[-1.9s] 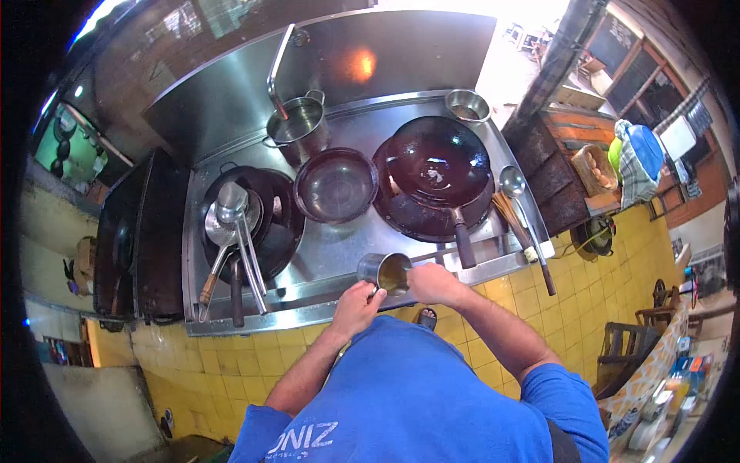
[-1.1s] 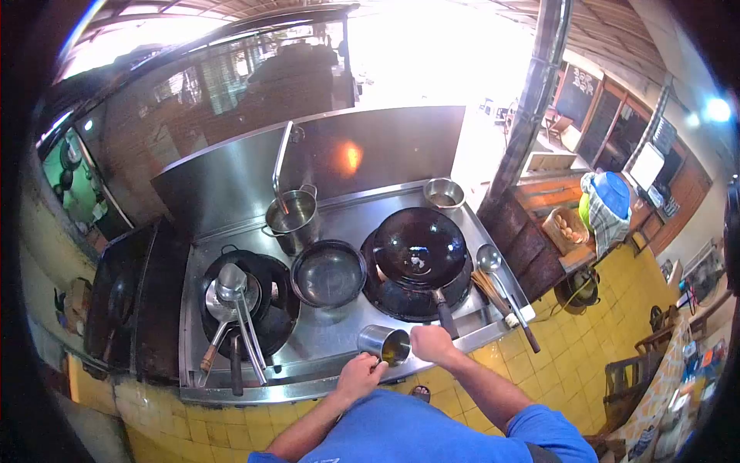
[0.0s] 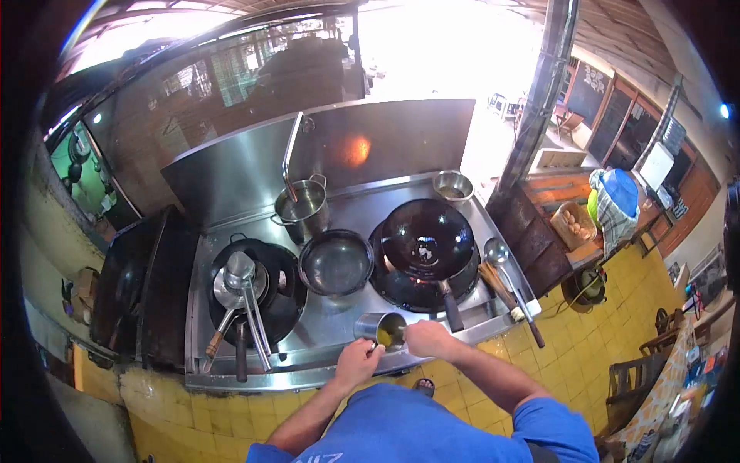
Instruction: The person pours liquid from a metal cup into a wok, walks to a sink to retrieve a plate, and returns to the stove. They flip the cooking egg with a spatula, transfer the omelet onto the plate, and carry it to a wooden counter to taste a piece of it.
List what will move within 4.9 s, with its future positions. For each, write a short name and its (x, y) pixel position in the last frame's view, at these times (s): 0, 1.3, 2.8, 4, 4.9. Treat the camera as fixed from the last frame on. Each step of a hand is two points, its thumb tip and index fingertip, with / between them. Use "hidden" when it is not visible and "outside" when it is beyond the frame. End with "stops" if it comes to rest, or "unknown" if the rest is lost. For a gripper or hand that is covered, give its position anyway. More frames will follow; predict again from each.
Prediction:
small steel cup with handle: (380, 330) (417, 314) (470, 268) (450, 278) (444, 285)
small metal fork: (400, 332) (430, 321) (487, 261) hidden hidden
left hand: (382, 345)/(371, 353) (418, 332)/(408, 342) (465, 283)/(468, 284) (455, 297)/(446, 307) (453, 302)/(444, 313)
right hand: (411, 328)/(412, 326) (443, 322)/(445, 322) (508, 267)/(506, 262) (472, 295)/(472, 293) (468, 285)/(471, 288)

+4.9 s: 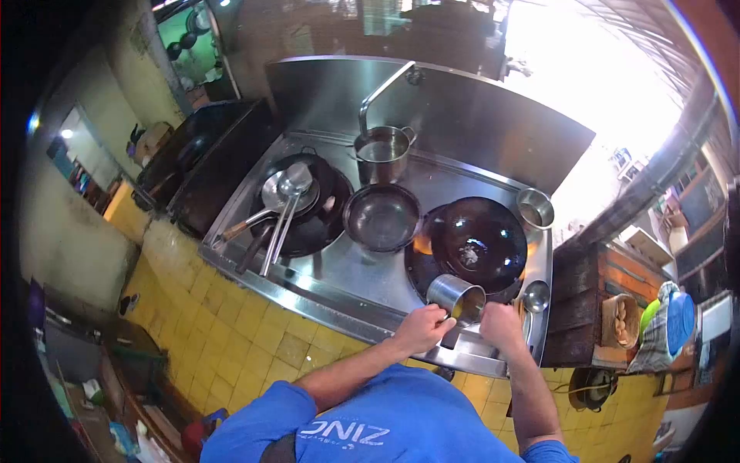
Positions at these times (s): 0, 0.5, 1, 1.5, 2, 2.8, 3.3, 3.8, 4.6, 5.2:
small steel cup with handle: (456, 297) (451, 295) (461, 294) (469, 289) (492, 234) (503, 224) (502, 221) (493, 211) (510, 192) (522, 189)
small metal fork: hidden (470, 302) (464, 315) (484, 301) (503, 248) (517, 227) (501, 243) (511, 220) hidden hidden
left hand: (453, 319)/(438, 323) (447, 317)/(433, 321) (455, 311)/(439, 315) (463, 308)/(447, 312) (491, 250)/(479, 254) (499, 236)/(490, 241) (501, 235)/(489, 238) (495, 229)/(485, 230) (500, 219)/(494, 215) (499, 211)/(499, 208)
right hand: (481, 312)/(483, 317) (480, 299)/(478, 304) (479, 317)/(478, 318) (488, 308)/(488, 314) (510, 246)/(505, 248) (527, 231)/(526, 232) (508, 242)/(505, 245) (518, 224)/(519, 225) (532, 219)/(532, 215) (539, 220)/(538, 219)

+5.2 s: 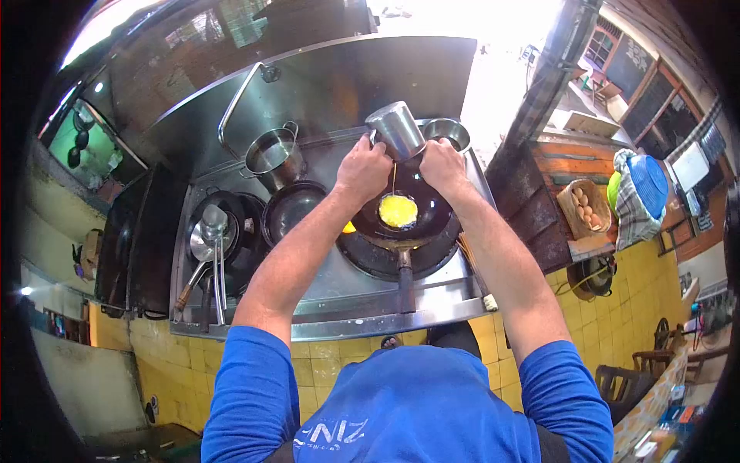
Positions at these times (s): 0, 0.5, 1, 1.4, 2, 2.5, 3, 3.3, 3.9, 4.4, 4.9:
small steel cup with handle: (397, 130) (398, 131) (393, 152) (348, 218) (310, 295) (311, 301) (311, 301) (311, 301) hidden hidden hidden
left hand: (380, 164)/(380, 161) (381, 167)/(382, 162) (403, 165)/(398, 178) (339, 235)/(346, 244) (312, 309)/(320, 314) (318, 372)/(318, 369) (319, 453)/(319, 451) (236, 448)/(240, 446) (218, 446)/(221, 446) (150, 413)/(152, 412) (117, 379)/(120, 379)
right hand: (431, 152)/(432, 150) (432, 161)/(432, 158) (420, 163)/(424, 154) (459, 300)/(461, 294) (470, 360)/(473, 364) (424, 360)/(427, 356) (325, 360)/(331, 360) (303, 368)/(308, 373) (161, 352)/(164, 352) (145, 352)/(149, 353) (118, 327)/(122, 326)

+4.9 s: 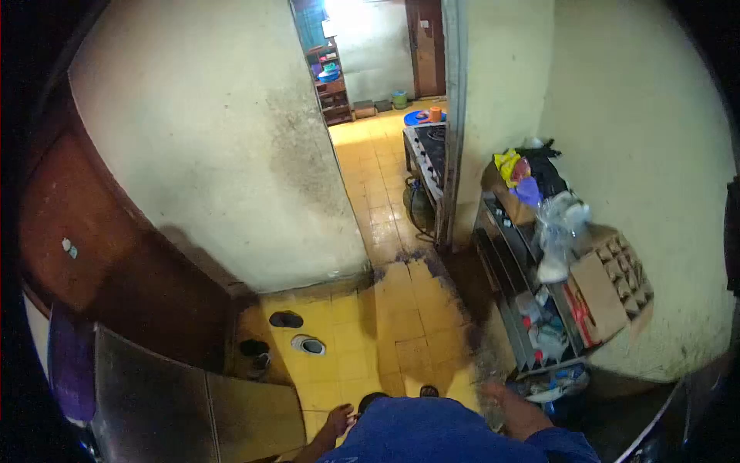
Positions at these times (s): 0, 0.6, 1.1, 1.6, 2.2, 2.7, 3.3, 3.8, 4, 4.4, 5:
left hand: (347, 402)/(350, 401) (344, 265)/(344, 269) (360, 214)/(359, 220) (338, 153)/(337, 156) (353, 117)/(352, 118) (384, 83)/(383, 83) (434, 78)/(434, 78) (476, 85)/(474, 84) (495, 85)/(494, 86) (511, 99)/(510, 100) (516, 95)/(515, 97)
right hand: (474, 389)/(476, 391) (422, 243)/(424, 243) (407, 163)/(411, 166) (402, 138)/(403, 140) (404, 114)/(405, 117) (424, 103)/(425, 105) (437, 110)/(436, 112) (470, 96)/(467, 98) (456, 104)/(455, 103) (496, 112)/(493, 114) (578, 115)/(581, 114)

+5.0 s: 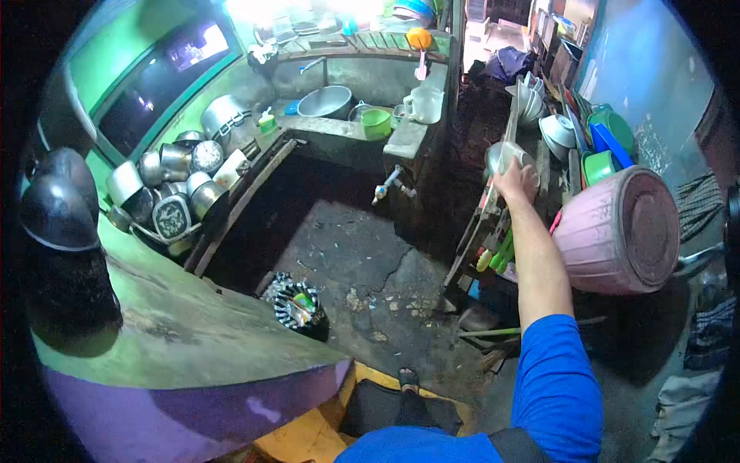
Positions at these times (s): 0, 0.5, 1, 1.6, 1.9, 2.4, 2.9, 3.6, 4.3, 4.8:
cream plate with brown rim: hidden hidden outside outside hidden hidden hidden (680, 408) (697, 262) (657, 196)
left hand: (308, 452)/(312, 452) (304, 444)/(309, 446) (330, 441)/(338, 436) outside unknown
right hand: (499, 167)/(517, 153) (547, 156)/(550, 131) outside unknown

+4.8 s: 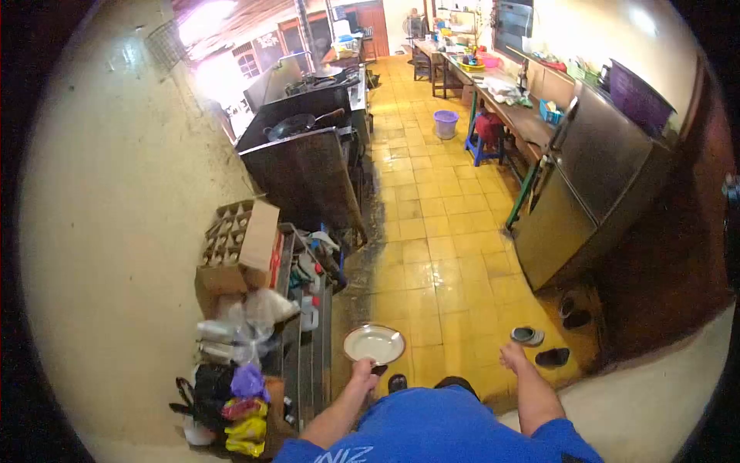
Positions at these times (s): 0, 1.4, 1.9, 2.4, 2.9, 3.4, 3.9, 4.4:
cream plate with brown rim: (375, 345) (390, 83) (367, 64) (353, 58) (367, 58) (373, 71) (378, 77) (369, 79)
long steel wok spatula: hidden (327, 91) (327, 91) (327, 91) (327, 91) (327, 91) (326, 90) (336, 56)
left hand: (375, 354)/(377, 349) (385, 85)/(386, 88) (367, 63)/(367, 67) (360, 55)/(356, 59) (374, 54)/(371, 58) (379, 67)/(377, 72) (384, 72)/(382, 77) (377, 74)/(374, 80)
right hand: (501, 345)/(501, 349) (463, 131)/(463, 134) (399, 70)/(399, 70) (369, 78)/(365, 80) (377, 78)/(377, 81) (360, 61)/(361, 63) (342, 84)/(342, 88) (346, 50)/(343, 51)

